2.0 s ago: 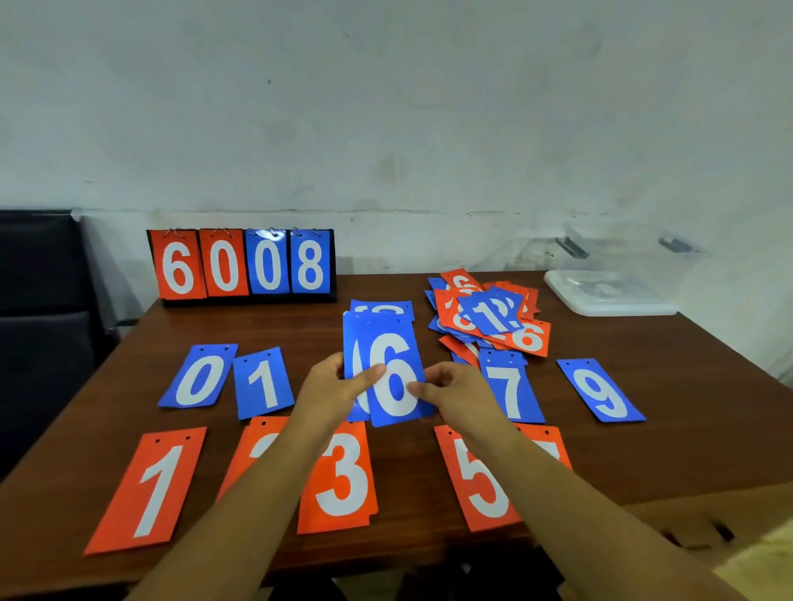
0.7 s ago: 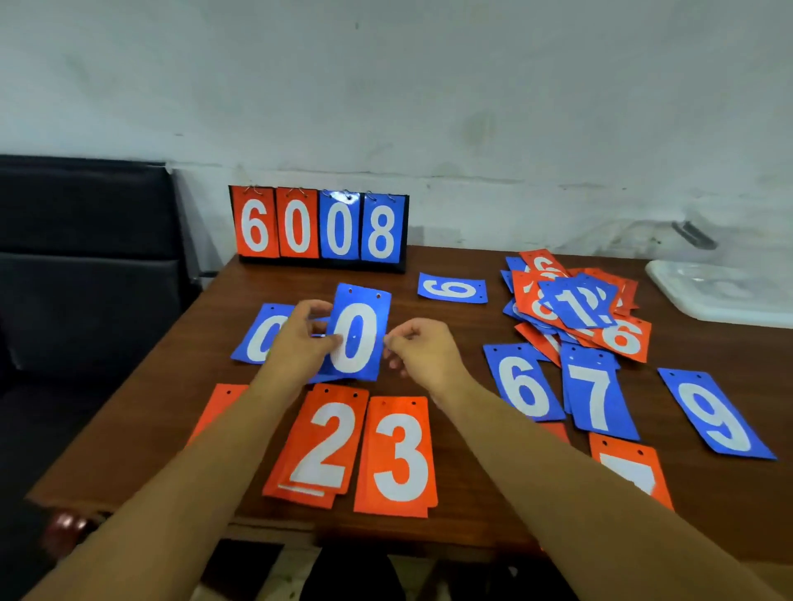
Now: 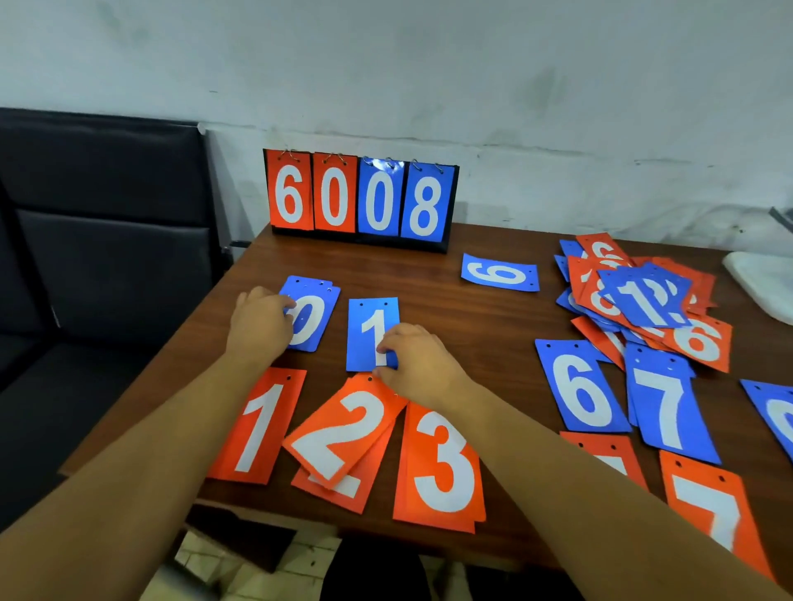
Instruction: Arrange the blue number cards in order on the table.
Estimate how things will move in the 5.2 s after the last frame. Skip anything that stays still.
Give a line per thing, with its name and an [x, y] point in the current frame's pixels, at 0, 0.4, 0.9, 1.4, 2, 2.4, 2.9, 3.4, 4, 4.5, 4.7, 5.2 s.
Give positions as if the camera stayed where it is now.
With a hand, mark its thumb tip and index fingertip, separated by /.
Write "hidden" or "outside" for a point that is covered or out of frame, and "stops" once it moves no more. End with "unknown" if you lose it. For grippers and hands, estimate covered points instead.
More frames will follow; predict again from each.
blue 9 card: [499, 274] [499, 274] [491, 275] [520, 264] [543, 288] [543, 294] [528, 294] [484, 282] [470, 343] [521, 344] [603, 362] [792, 434]
blue 1 card: [641, 299] [641, 299] [641, 299] [641, 299] [628, 294] [630, 302] [567, 312] [462, 341] [381, 322] [380, 331] stops
left hand: [284, 312]/[288, 299] [377, 278]/[375, 272] [471, 267]/[449, 247] [510, 282]/[499, 273] [540, 296]/[535, 288] [541, 302]/[534, 294] [531, 303]/[536, 303] [451, 350]/[442, 337] [357, 322]/[347, 322] [511, 333]/[508, 334] [595, 356]/[593, 358] [703, 434]/[694, 399]
right hand: [372, 367]/[375, 343] [439, 311]/[445, 295] [511, 288]/[520, 282] [546, 272]/[544, 270] [615, 316]/[655, 303] [655, 299]/[663, 293] [598, 316]/[592, 319] [488, 342]/[486, 337] [482, 336]/[497, 338] [542, 336]/[558, 332] [646, 349]/[650, 357] outside

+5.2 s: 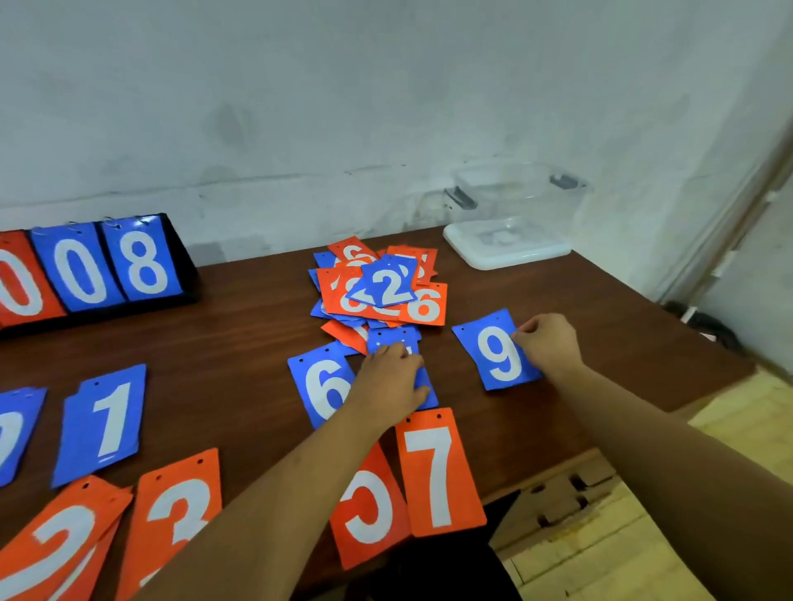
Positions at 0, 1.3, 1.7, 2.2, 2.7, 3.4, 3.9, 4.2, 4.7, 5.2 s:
blue 2 card: [389, 285] [402, 263] [332, 279] [325, 293] [291, 297] [183, 428] [105, 455] [111, 450] [174, 400] [187, 408]
blue 3 card: hidden [375, 282] [393, 274] [397, 282] [343, 263] [220, 428] [240, 384] [232, 385] [222, 390] [221, 366]
left hand: [427, 383]/[421, 357] [368, 275]/[357, 273] [323, 278]/[315, 274] [317, 290]/[307, 288] [277, 296]/[272, 290] [194, 440]/[179, 432] [84, 458]/[67, 462] [90, 452]/[72, 453] [161, 398]/[144, 395] [131, 418]/[120, 393]
right hand: [516, 334]/[519, 339] [414, 271]/[419, 271] [396, 265]/[407, 285] [402, 290]/[419, 281] [356, 270]/[353, 274] [243, 421]/[247, 425] [253, 378]/[270, 371] [250, 386]/[273, 371] [206, 385]/[209, 382] [224, 399]/[229, 377]

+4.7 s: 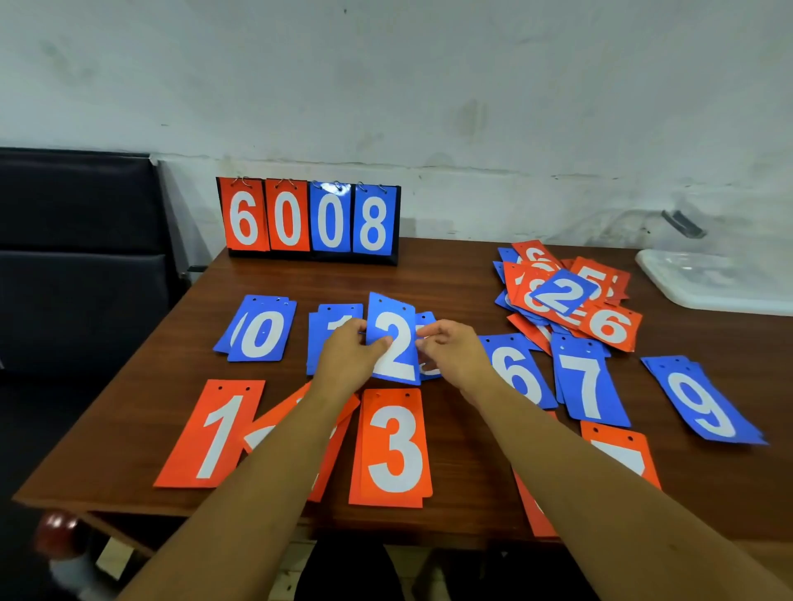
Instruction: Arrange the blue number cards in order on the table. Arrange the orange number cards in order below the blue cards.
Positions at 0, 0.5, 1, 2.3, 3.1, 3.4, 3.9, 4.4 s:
blue 3 card: [428, 343] [427, 324] [443, 336] [456, 347] stops
blue 2 card: [563, 292] [563, 292] [563, 292] [563, 292] [553, 286] [525, 291] [515, 294] [534, 292]
orange 6 card: [611, 326] [611, 326] [611, 326] [611, 326] [611, 326] [611, 326] [596, 279] [518, 312]
left hand: [389, 335]/[372, 328] [352, 343]/[344, 322] [392, 351]/[392, 328] [483, 331]/[481, 317] [540, 268]/[540, 287] [506, 287]/[505, 288] [501, 292]/[497, 295] [512, 323]/[514, 310]
right hand: [417, 335]/[418, 334] [422, 352]/[424, 335] [440, 360]/[436, 339] [560, 325]/[565, 313] [565, 297]/[557, 288] [564, 312]/[588, 298] [610, 273]/[608, 280] [516, 359]/[515, 348]

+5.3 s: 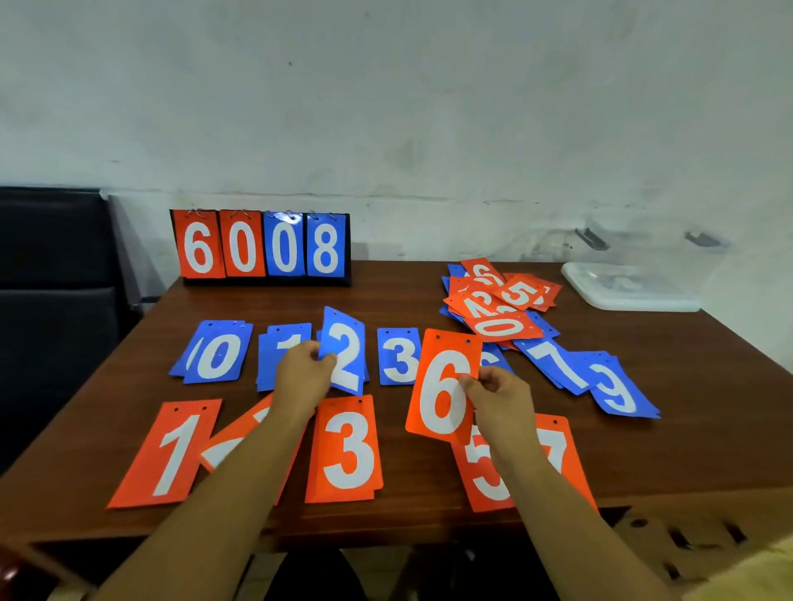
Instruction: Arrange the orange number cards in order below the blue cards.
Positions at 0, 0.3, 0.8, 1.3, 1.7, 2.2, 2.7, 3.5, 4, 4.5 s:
orange 6 card: [445, 387] [440, 385] [526, 377] [518, 458] [546, 451] [517, 470] [521, 462] stops
orange 5 card: [481, 468] [481, 468] [481, 468] [452, 453] [458, 455] [458, 463] stops
orange 7 card: [556, 456] [556, 456] [556, 456] [556, 456] [556, 456] [602, 449] [590, 440] stops
orange 0 card: [501, 327] [501, 327] [501, 327] [501, 327] [501, 327] [501, 327] [499, 330] [475, 324] [507, 326] [525, 336]
left hand: [330, 351]/[327, 360] [338, 359]/[310, 356] [461, 431]/[455, 419] [457, 478]/[465, 433] [464, 474]/[468, 438] [466, 463]/[467, 429] [467, 397]/[466, 375] [461, 323]/[464, 322] [501, 299]/[496, 309] [482, 309]/[462, 290]
right hand: [464, 370]/[469, 369] [461, 368]/[466, 363] [544, 363]/[555, 359] [533, 441]/[544, 433] [557, 427]/[568, 417] [523, 431]/[538, 424] [510, 345]/[510, 316] [491, 328]/[489, 312] [529, 329]/[540, 325] [553, 330]/[554, 332]

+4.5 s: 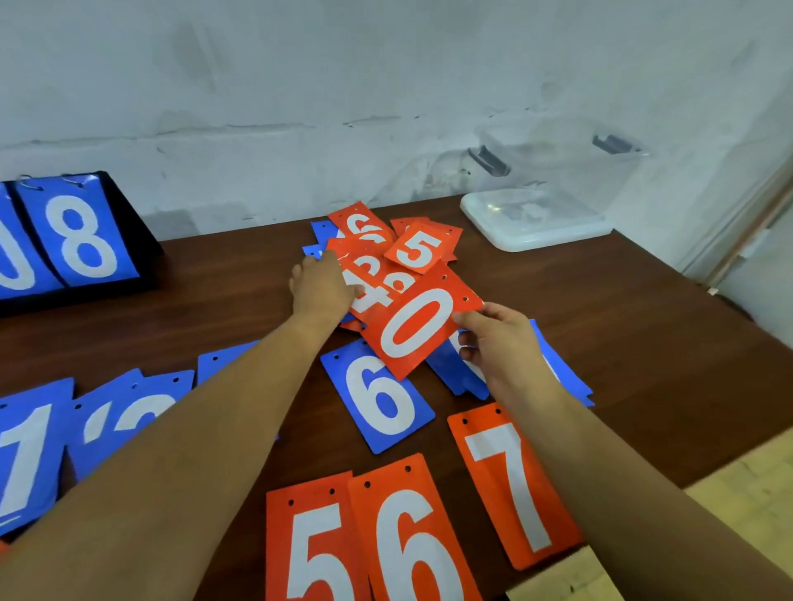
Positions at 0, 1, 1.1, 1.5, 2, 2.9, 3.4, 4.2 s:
orange 0 card: [418, 321] [362, 395] [339, 420] [184, 504] outside outside stops
orange 4 card: [368, 294] [287, 412] [259, 443] [205, 516] outside [79, 537] outside outside
left hand: [362, 285]/[331, 260] [294, 341]/[293, 336] [258, 373]/[263, 367] [109, 531]/[91, 509] outside outside outside [206, 449]/[210, 420]
right hand: [453, 308]/[454, 309] [379, 327]/[370, 345] [352, 353]/[344, 378] [194, 471]/[180, 474] outside [99, 488]/[139, 455] [237, 546]/[268, 512] [335, 388]/[359, 358]

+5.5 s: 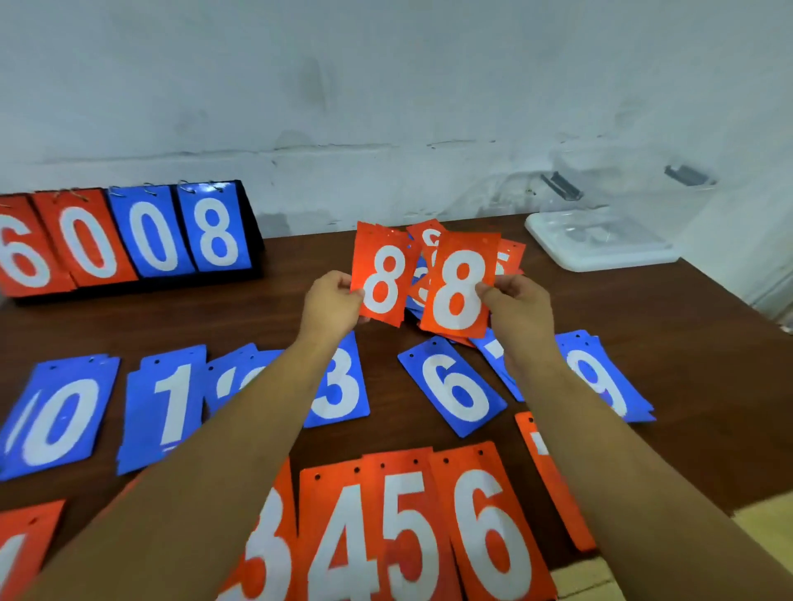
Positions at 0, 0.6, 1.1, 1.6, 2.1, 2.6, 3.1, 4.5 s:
orange 8 card: [460, 286] [407, 362] [461, 487] [579, 584] [769, 562] outside outside hidden
orange 8 card: [383, 275] [398, 349] [416, 442] [467, 477] [547, 447] [579, 446] [686, 472] hidden
orange 1 card: hidden [353, 328] [363, 424] [426, 442] [512, 405] [534, 401] [530, 433] outside
left hand: [360, 288]/[359, 285] [383, 368]/[370, 341] [375, 427]/[346, 390] [464, 492]/[435, 446] [540, 459]/[503, 413] [571, 456]/[515, 405] [525, 447]/[500, 415] outside
right hand: [480, 282]/[484, 282] [431, 346]/[440, 334] [483, 424]/[494, 406] [563, 460]/[576, 461] [729, 482]/[726, 474] [684, 414]/[668, 431] [714, 445]/[730, 429] outside/[45, 578]

